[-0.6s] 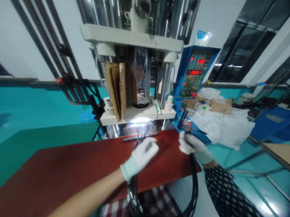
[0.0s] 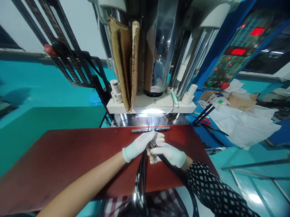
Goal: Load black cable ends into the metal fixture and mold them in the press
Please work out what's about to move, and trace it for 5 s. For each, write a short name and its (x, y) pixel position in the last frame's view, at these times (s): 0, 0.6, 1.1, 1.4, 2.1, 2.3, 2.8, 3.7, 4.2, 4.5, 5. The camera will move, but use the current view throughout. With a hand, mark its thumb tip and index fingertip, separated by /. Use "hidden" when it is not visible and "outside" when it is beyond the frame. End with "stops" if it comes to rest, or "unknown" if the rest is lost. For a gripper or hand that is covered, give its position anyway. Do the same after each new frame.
bundle of black cables: (141, 178) (141, 175) (141, 180) (139, 180) (138, 184) (137, 185) (137, 183) (137, 181) stops
metal fixture bar: (151, 130) (152, 130) (122, 139) (137, 146) (136, 142) (135, 142) (135, 142) (137, 144) stops
left hand: (154, 130)/(162, 135) (143, 133)/(142, 132) (120, 142)/(119, 148) (141, 136)/(141, 148) (137, 136)/(138, 146) (138, 137)/(137, 146) (137, 137)/(137, 145) (139, 139)/(137, 147) stops
right hand: (149, 151)/(149, 152) (146, 150)/(149, 151) (142, 160)/(148, 163) (139, 151)/(139, 154) (132, 162)/(137, 168) (132, 163)/(135, 169) (134, 157)/(138, 161) (136, 158)/(139, 164) (141, 156)/(140, 158) (145, 150)/(138, 156) (140, 151)/(144, 160)

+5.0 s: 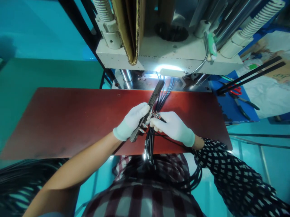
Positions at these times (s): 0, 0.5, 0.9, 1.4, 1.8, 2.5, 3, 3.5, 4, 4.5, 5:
left hand: (150, 105)/(150, 117) (150, 107)/(146, 115) (151, 105)/(148, 115) (151, 106)/(152, 115) (151, 106)/(152, 116) (153, 107)/(149, 116) (153, 109)/(151, 117) stops
right hand: (151, 119)/(156, 129) (146, 120)/(151, 129) (151, 120)/(152, 118) (156, 119)/(154, 124) (153, 117)/(155, 119) (159, 118)/(155, 115) (156, 115)/(161, 120) (156, 114)/(157, 116) (156, 112)/(159, 120) (163, 108)/(158, 112) (163, 113)/(168, 118)

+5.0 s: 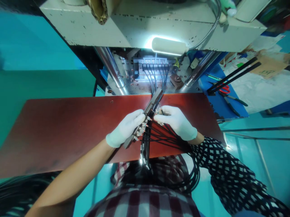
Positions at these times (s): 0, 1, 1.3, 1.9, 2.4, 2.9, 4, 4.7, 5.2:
right hand: (154, 117)/(160, 120) (153, 116)/(156, 122) (159, 117)/(156, 112) (155, 110)/(161, 119) (165, 105)/(160, 111) (161, 110)/(164, 119) (161, 113)/(160, 109) (149, 125)/(152, 126) (145, 128)/(150, 134)

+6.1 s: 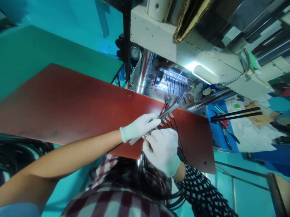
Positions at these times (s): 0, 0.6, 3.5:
bundle of black cables: (143, 162) (148, 155) (95, 120)
left hand: (162, 120)/(152, 126) (163, 122)/(154, 127) (93, 74)/(89, 73)
right hand: (146, 139)/(147, 142) (170, 126)/(172, 128) (163, 103)/(167, 103)

